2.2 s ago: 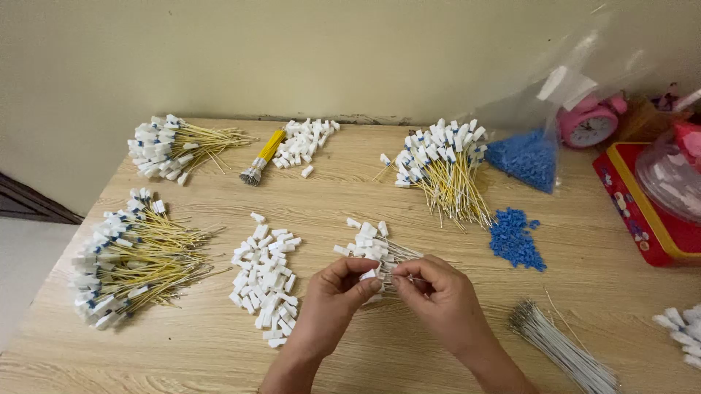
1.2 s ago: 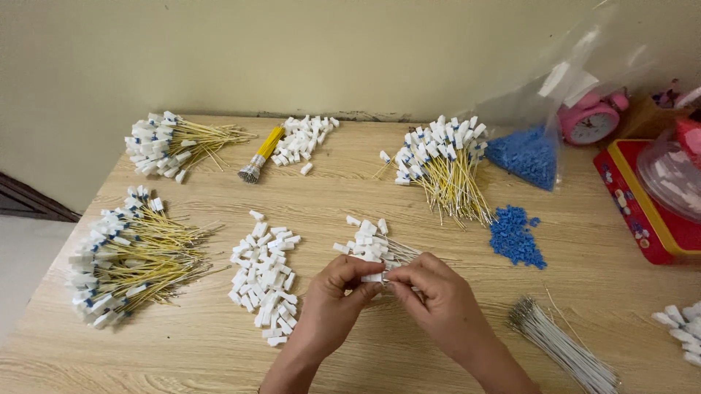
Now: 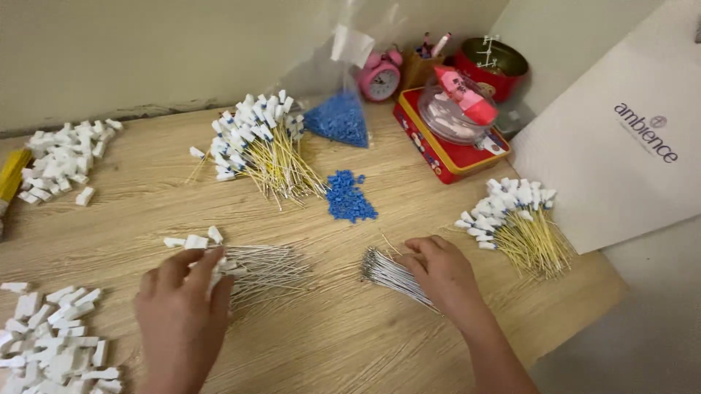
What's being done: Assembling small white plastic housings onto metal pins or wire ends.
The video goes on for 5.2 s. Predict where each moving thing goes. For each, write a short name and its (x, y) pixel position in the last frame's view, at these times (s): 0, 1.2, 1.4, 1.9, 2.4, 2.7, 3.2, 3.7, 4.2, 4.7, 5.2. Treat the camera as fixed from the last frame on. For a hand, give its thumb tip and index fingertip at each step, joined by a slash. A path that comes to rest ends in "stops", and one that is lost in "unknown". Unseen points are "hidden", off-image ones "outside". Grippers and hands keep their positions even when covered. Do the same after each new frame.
small bunch of white wires: hidden (384, 263) (392, 251) (385, 251) (285, 297) (257, 304) (250, 300) (212, 326) (213, 328) (219, 317) (216, 322)
small white plastic housing: hidden hidden hidden hidden hidden hidden hidden (161, 333) (168, 335) (177, 332) (184, 327)
left hand: (226, 280)/(218, 252) (387, 312)/(392, 279) (392, 311)/(394, 284) (361, 272)/(349, 238) (135, 333)/(124, 313) (52, 313)/(32, 294) (62, 312)/(49, 309) (135, 339)/(150, 318) (142, 340)/(156, 323) (153, 340)/(163, 330) (165, 337)/(170, 327)
right hand: (403, 259)/(411, 246) (395, 269)/(393, 268) (402, 259)/(405, 259) (403, 261)/(396, 254) (284, 309)/(282, 300) (250, 321)/(252, 319) (232, 317)/(228, 308) (198, 343)/(201, 327) (200, 347)/(198, 327) (206, 337)/(214, 320) (206, 336)/(203, 319)

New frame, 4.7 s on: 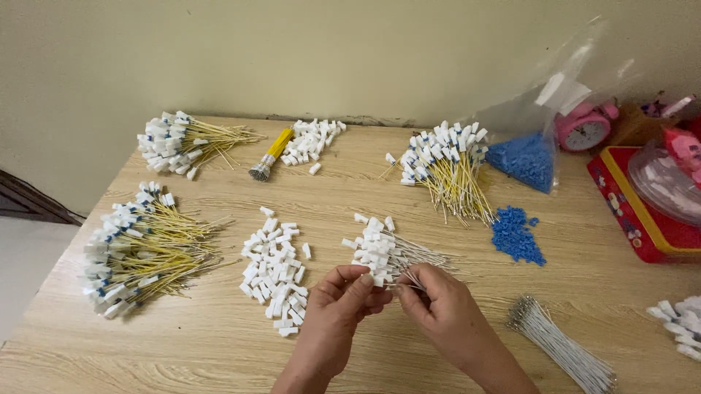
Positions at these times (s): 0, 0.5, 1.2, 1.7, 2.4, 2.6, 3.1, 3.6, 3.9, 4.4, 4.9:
small bunch of white wires: (413, 281) (405, 286) (414, 268) (417, 277) (415, 281) (411, 281) (409, 284) (402, 266) (404, 260) (422, 269) (411, 281)
left hand: (365, 278)/(367, 275) (373, 280)/(372, 275) (317, 253)/(321, 242) (373, 272)/(380, 262) (363, 261)/(372, 270) (367, 262)/(375, 273) (371, 265)/(373, 270) (362, 251)/(357, 245) (277, 208)/(262, 196) (280, 215)/(276, 201) (371, 283)/(374, 265)
right hand: (402, 291)/(407, 283) (396, 292)/(395, 279) (410, 275)/(407, 261) (404, 282)/(405, 279) (403, 287)/(409, 279) (400, 288)/(405, 281) (399, 289)/(402, 280) (398, 276)/(397, 266) (406, 269)/(400, 257) (407, 273)/(405, 266) (405, 288)/(402, 279)

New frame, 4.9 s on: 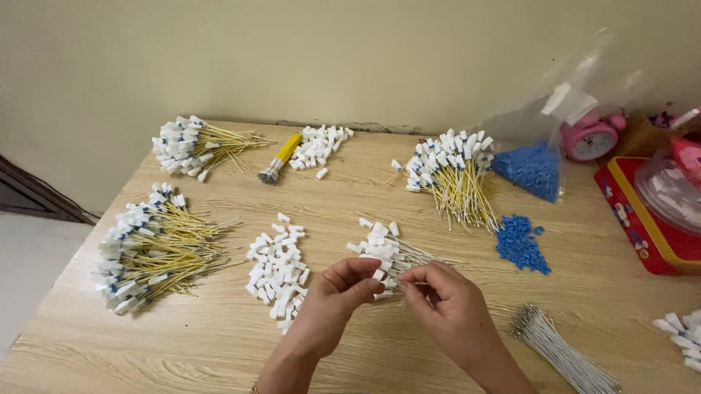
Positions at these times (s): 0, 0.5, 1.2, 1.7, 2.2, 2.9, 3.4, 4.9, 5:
small bunch of white wires: (414, 283) (417, 286) (416, 286) (413, 285) (411, 290) (405, 268) (416, 260) (401, 283) (407, 282)
left hand: (375, 285)/(377, 267) (371, 278)/(380, 259) (370, 278)/(386, 273) (369, 273)/(385, 275) (374, 271)/(385, 274) (296, 220)/(296, 205) (285, 220)/(283, 219) (374, 274)/(383, 272) (372, 273)/(382, 271)
right hand: (407, 290)/(405, 282) (408, 290)/(405, 279) (406, 292)/(408, 283) (407, 289)/(407, 283) (402, 292)/(406, 286) (407, 275)/(403, 266) (412, 268)/(415, 265) (404, 291)/(400, 280) (407, 288)/(407, 279)

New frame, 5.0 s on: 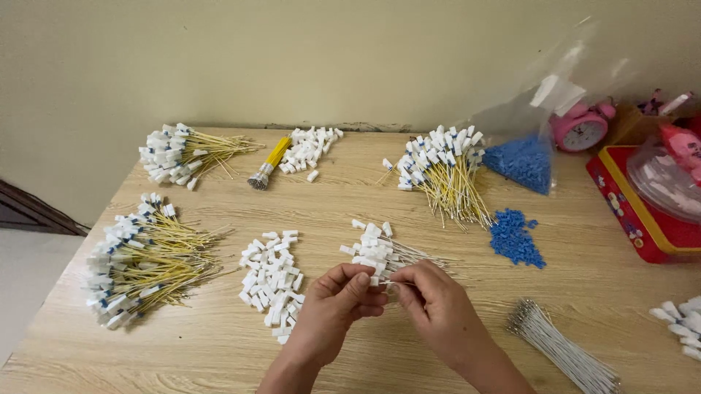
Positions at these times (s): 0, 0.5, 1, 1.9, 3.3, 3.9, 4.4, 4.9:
small bunch of white wires: hidden hidden hidden (566, 300) (443, 302) (438, 288) (426, 295) (417, 316)
left hand: (361, 275)/(372, 273) (374, 276)/(382, 273) (393, 265)/(387, 254) (553, 365)/(570, 333) (379, 253)/(377, 240) (290, 245)/(289, 237) (322, 269)/(321, 259) (377, 321)/(383, 316)
right hand: (396, 290)/(396, 280) (397, 288)/(400, 279) (553, 300)/(556, 290) (582, 311)/(582, 311) (444, 316)/(441, 309) (433, 296)/(433, 306) (413, 305)/(413, 303) (401, 325)/(402, 319)

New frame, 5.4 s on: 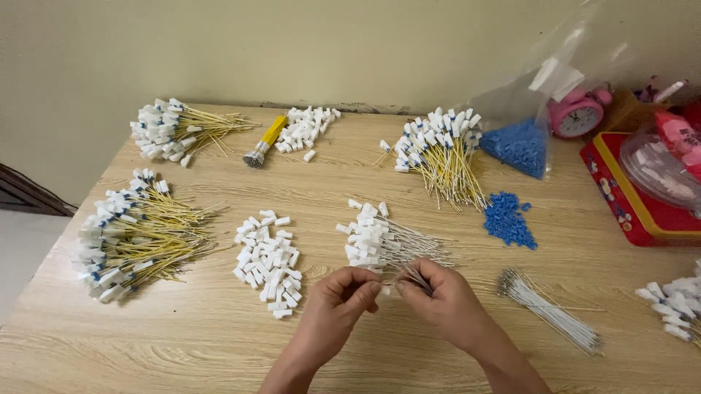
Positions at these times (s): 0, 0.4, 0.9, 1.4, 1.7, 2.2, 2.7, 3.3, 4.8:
small bunch of white wires: (416, 280) (417, 279) (418, 277) (413, 277) (408, 279) (408, 276) (451, 241) (450, 255) (418, 266)
small white plastic housing: (384, 290) (379, 279) (375, 280) (374, 277) (382, 280) (385, 279) hidden hidden hidden
small white plastic housing: hidden hidden (372, 292) (383, 352) (383, 352) (383, 352) (383, 352) outside hidden
left hand: (375, 287)/(379, 284) (370, 284)/(377, 274) (363, 277)/(373, 272) (356, 268)/(373, 271) (368, 270)/(380, 278) (374, 267)/(380, 277) (365, 235)/(359, 234) outside (368, 255)/(375, 258)
right hand: (401, 287)/(398, 285) (401, 287)/(398, 284) (401, 288)/(404, 283) (402, 288)/(404, 277) (396, 291)/(401, 283) (400, 286)/(404, 281) (465, 238)/(455, 237) (442, 261)/(443, 255) (412, 277)/(414, 262)

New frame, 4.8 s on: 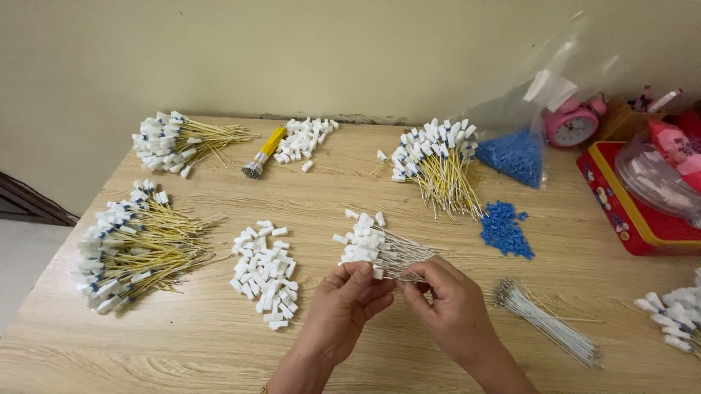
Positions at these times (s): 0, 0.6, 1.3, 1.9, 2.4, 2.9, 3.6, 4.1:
small bunch of white wires: (412, 277) (408, 275) (399, 274) (401, 268) (416, 258) (415, 268) (409, 276) (416, 275)
left hand: (362, 266)/(369, 269) (377, 269)/(380, 272) (379, 265)/(380, 266) (372, 262)/(370, 255) (286, 236)/(279, 231) (344, 247)/(348, 245) (382, 275)/(388, 276) (365, 270)/(373, 266)
right hand: (406, 288)/(408, 274) (402, 285)/(405, 278) (401, 284)/(404, 272) (406, 274)/(404, 264) (416, 268)/(406, 246) (402, 272)/(401, 272) (398, 283)/(395, 278) (403, 281)/(400, 276)

